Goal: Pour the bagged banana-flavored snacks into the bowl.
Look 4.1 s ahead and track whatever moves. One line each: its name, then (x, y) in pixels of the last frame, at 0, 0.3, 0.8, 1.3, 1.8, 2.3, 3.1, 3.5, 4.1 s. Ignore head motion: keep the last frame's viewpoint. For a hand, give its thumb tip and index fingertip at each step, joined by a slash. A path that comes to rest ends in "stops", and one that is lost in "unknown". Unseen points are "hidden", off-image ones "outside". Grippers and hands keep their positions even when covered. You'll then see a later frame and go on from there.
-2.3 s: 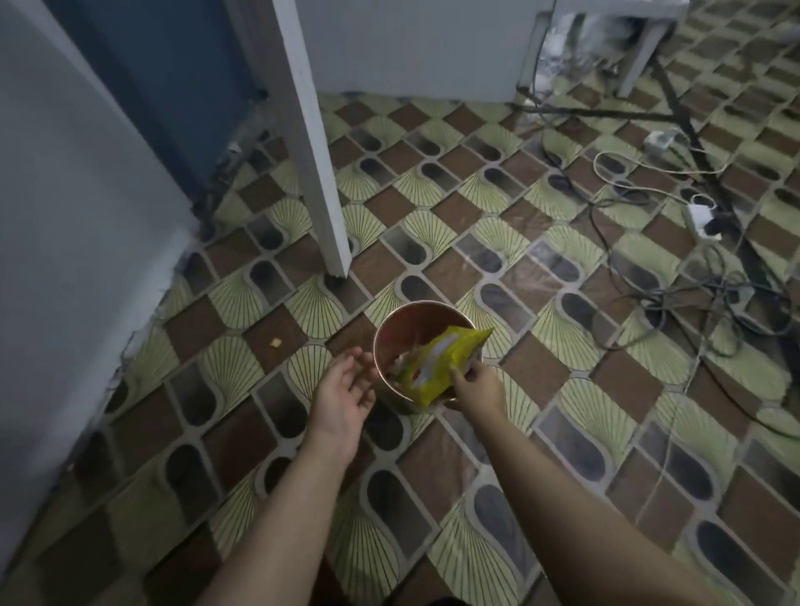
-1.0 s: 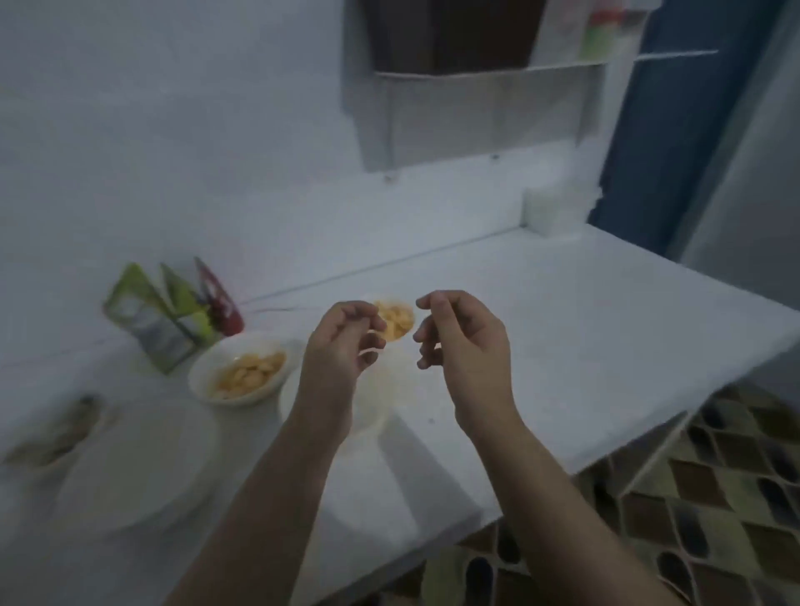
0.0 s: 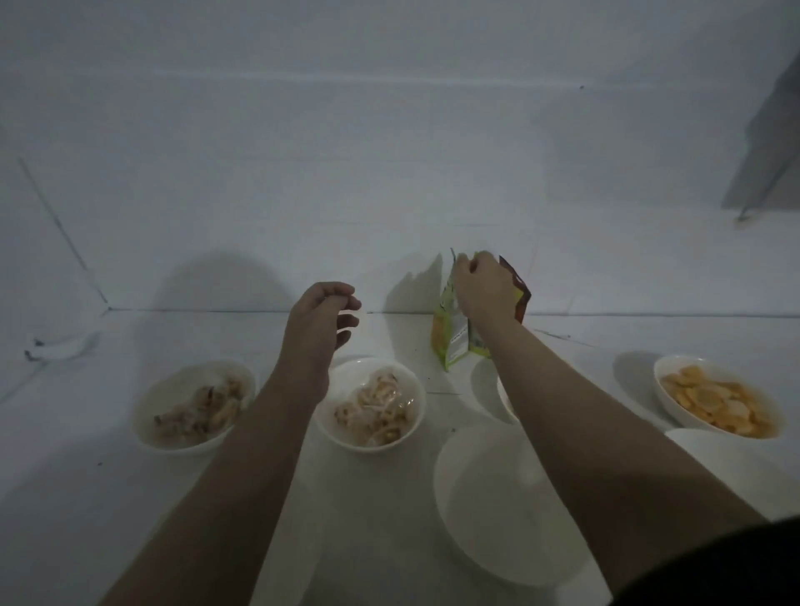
green Deka Mini Bites bag: (450, 322) (446, 316) (448, 269) (141, 474) outside outside outside outside outside
left hand: (345, 303)/(353, 292) (350, 302)/(360, 292) (409, 291)/(423, 290) (219, 401)/(237, 437) outside outside outside outside outside
right hand: (467, 252)/(466, 275) (454, 294)/(454, 300) (475, 263)/(475, 290) (240, 476)/(220, 487) outside (25, 549)/outside outside outside outside

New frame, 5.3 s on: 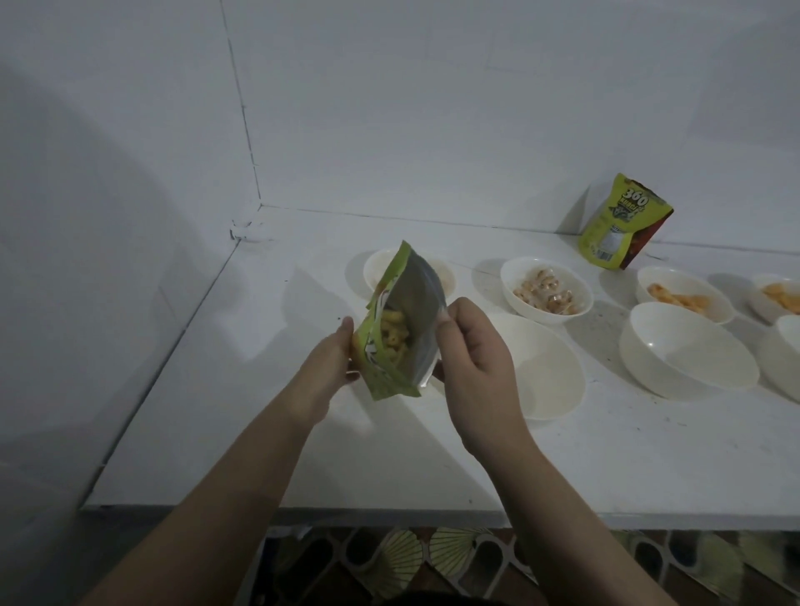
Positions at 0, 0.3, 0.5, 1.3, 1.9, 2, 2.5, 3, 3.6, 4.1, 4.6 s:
green Deka Mini Bites bag: (398, 327) (392, 324) (382, 328) (451, 300) (468, 301) (469, 303) (473, 307) (480, 301) (491, 300) (495, 298) (523, 314)
left hand: (350, 318)/(376, 337) (346, 321)/(356, 318) (344, 317)/(360, 320) (355, 264)/(372, 290) (385, 249)/(396, 285) (392, 247)/(399, 284) (403, 247)/(405, 285) (409, 238)/(407, 278) (428, 231)/(427, 271) (436, 229)/(430, 270) (511, 243)/(491, 275)
right hand: (441, 312)/(442, 346) (450, 315)/(461, 351) (447, 323)/(456, 358) (540, 257)/(525, 237) (551, 278)/(537, 282) (551, 282)/(539, 284) (544, 292)/(535, 287) (551, 290)/(543, 286) (562, 295)/(554, 290) (564, 302)/(559, 297) (539, 270)/(525, 267)

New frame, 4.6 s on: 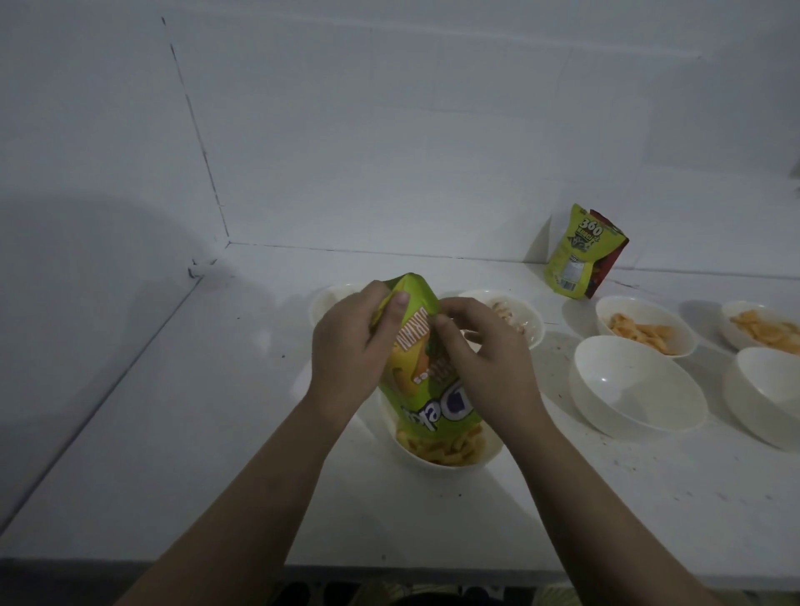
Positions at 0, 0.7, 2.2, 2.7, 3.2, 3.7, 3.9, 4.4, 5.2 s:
green Deka Mini Bites bag: (420, 360) (449, 346) (473, 337) (490, 337) (492, 325) (459, 331) (462, 300) (663, 345) outside
left hand: (401, 289)/(383, 321) (439, 316)/(422, 279) (476, 293)/(447, 271) (488, 329)/(466, 289) (439, 363)/(444, 342) (402, 306)/(404, 298) (398, 306)/(399, 299) (549, 353)/(546, 327) outside
right hand: (439, 314)/(429, 310) (508, 325)/(494, 327) (524, 292)/(502, 298) (551, 288)/(540, 292) (562, 285)/(544, 282) (497, 291)/(492, 292) (540, 332)/(553, 318) (740, 415)/(716, 424) outside

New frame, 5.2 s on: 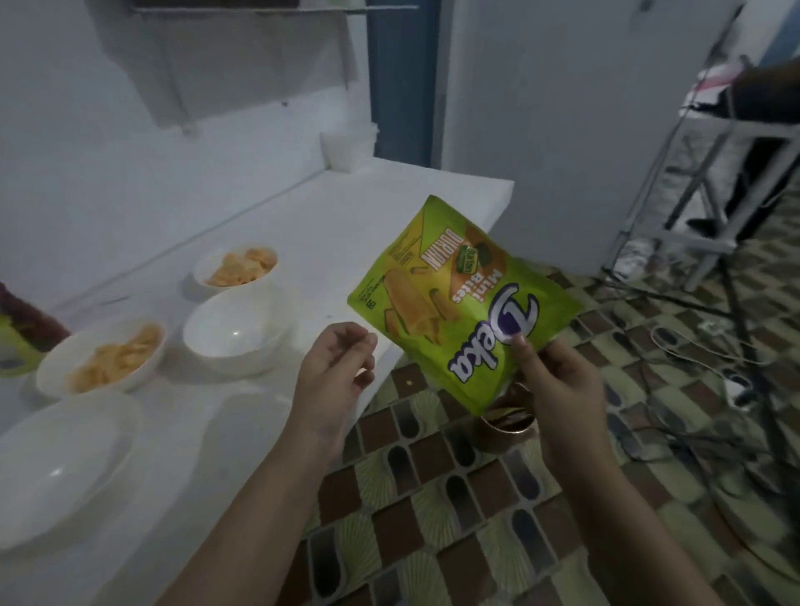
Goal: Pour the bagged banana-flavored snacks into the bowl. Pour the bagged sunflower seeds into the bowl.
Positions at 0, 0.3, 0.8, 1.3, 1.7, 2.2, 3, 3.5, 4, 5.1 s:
green Deka Mini Bites bag: (460, 304) (538, 299) (575, 349) (525, 414) (503, 416) (492, 410) stops
yellow-green 360 snack bag: (15, 347) (15, 347) (15, 347) (15, 347) (15, 347) (15, 347) (15, 347) (15, 347) outside (125, 250)
left hand: (372, 338)/(366, 341) (476, 296)/(475, 292) (536, 297)/(537, 295) (502, 364)/(506, 362) (495, 372)/(498, 371) (523, 277)/(532, 285) (290, 244)/(320, 252) outside outside (78, 212)/(106, 229)
right hand: (515, 335)/(500, 340) (594, 309)/(581, 314) (620, 329)/(614, 350) (553, 396)/(545, 400) (532, 395)/(529, 400) (572, 293)/(561, 296) (370, 211)/(370, 240) (91, 256)/(106, 291) outside/(12, 271) (173, 191)/(178, 219)

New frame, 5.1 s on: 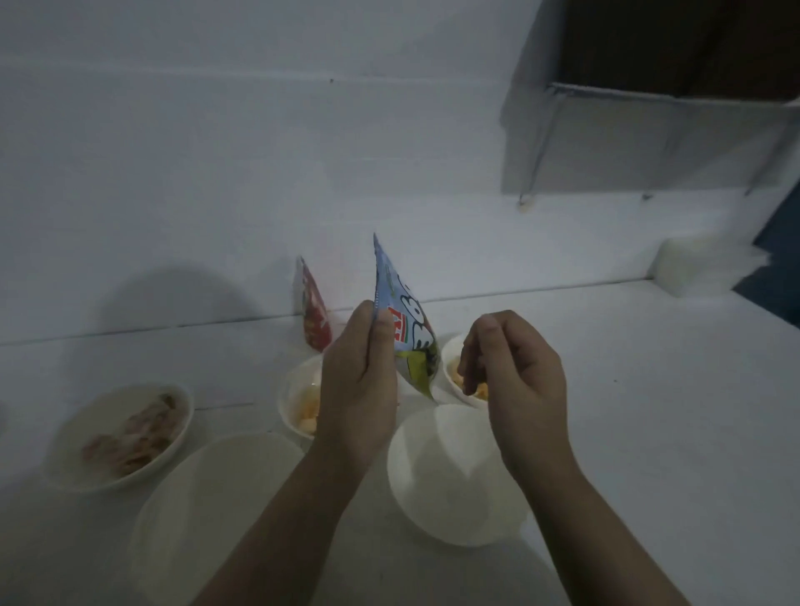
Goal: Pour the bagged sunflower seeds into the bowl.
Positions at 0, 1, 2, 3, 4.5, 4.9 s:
yellow-green 360 snack bag: (404, 322) (676, 475) (663, 472) (667, 466) (646, 418) (649, 427)
left hand: (384, 309)/(397, 329) (762, 436)/(755, 474) (717, 438)/(731, 462) (704, 422)/(708, 444) (606, 394)/(642, 409) (630, 392)/(658, 402)
right hand: (487, 322)/(471, 357) (756, 435)/(750, 474) (735, 440)/(723, 470) (745, 437)/(744, 461) outside outside

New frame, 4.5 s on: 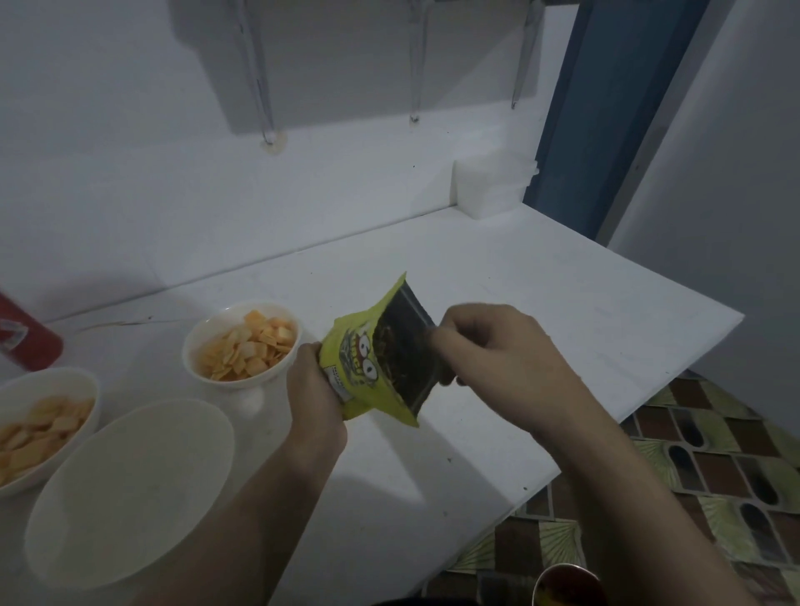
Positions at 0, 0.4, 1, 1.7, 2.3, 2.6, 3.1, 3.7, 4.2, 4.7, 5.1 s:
yellow-green 360 snack bag: (379, 355) (380, 365) (154, 369) outside outside outside outside outside outside outside outside
left hand: (324, 344)/(351, 351) (339, 336)/(368, 339) (105, 350)/(147, 353) outside outside outside outside outside outside outside outside
right hand: (430, 330)/(438, 369) (421, 305)/(446, 344) (112, 270)/(110, 290) outside outside outside outside outside outside outside outside

